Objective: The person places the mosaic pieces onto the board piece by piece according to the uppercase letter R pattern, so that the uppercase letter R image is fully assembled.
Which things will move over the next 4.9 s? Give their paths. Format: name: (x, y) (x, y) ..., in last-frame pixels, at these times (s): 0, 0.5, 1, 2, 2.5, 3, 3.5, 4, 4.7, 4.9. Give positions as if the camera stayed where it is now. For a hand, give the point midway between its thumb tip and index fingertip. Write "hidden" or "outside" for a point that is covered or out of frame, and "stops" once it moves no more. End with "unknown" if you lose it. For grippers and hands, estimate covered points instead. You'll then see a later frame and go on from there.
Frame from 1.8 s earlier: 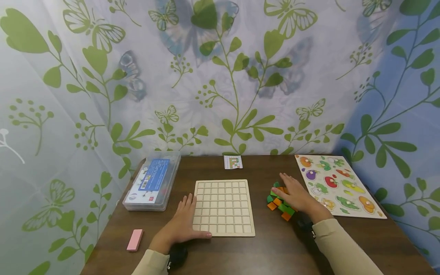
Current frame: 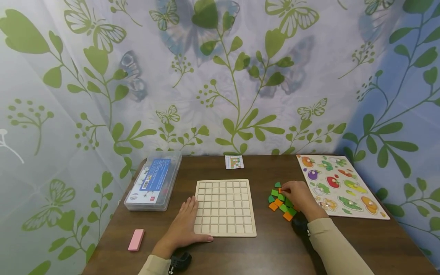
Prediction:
orange square tile: (280, 189) (280, 190) (266, 187) (221, 186) (217, 190) stops
right hand: (285, 193) (285, 193) (270, 190) (223, 191) (219, 192) (217, 192) (217, 192) (220, 192) (238, 190) (248, 190)

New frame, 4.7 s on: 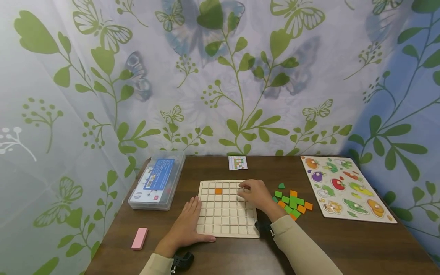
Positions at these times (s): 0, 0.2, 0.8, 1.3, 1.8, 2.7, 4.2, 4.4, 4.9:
light green square tile: (278, 194) (278, 194) (278, 194) (278, 194) (278, 194) (278, 193) (268, 191) (261, 191) (242, 189)
right hand: (241, 190) (251, 191) (275, 187) (282, 187) (283, 191) (281, 194) (272, 192) (265, 191) (244, 190)

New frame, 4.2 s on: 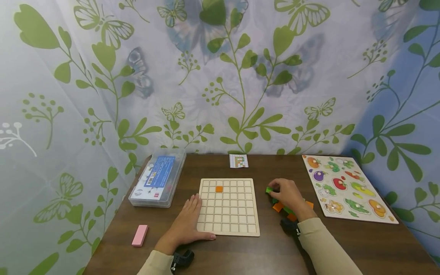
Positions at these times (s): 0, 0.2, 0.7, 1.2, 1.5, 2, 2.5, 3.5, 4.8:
light green square tile: (269, 190) (262, 189) (243, 187) (226, 189) stops
right hand: (273, 191) (265, 190) (245, 189) (228, 189) (227, 190) (228, 190) (229, 190) (235, 189) (277, 188)

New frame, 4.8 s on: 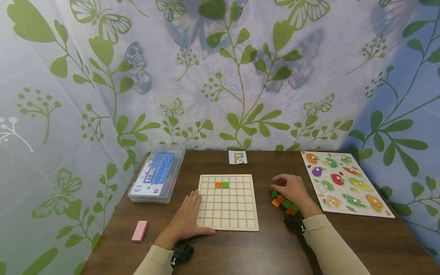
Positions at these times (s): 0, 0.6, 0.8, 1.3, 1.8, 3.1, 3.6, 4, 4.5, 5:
right hand: (276, 184) (283, 186) (286, 186) (297, 190) (299, 191) (298, 189) stops

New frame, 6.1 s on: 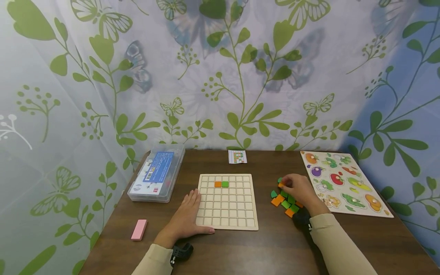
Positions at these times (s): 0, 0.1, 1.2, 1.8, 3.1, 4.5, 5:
orange square tile: (281, 185) (277, 184) (245, 185) (233, 184) stops
right hand: (285, 186) (281, 186) (247, 186) (235, 187) (237, 183) (283, 178) (283, 181)

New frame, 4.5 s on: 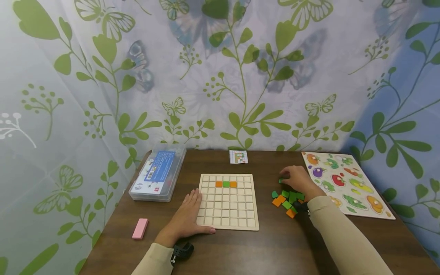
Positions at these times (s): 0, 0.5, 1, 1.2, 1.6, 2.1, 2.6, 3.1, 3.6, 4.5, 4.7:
dark green rounded triangular tile: (280, 181) (281, 181) (281, 181) (281, 181) (280, 181) (276, 181) (267, 181) (256, 180) (243, 184) (239, 185) (239, 185)
right hand: (284, 178) (284, 182) (285, 182) (285, 183) (283, 183) (279, 181) (270, 181) (258, 181) (247, 183) (242, 184) (243, 184)

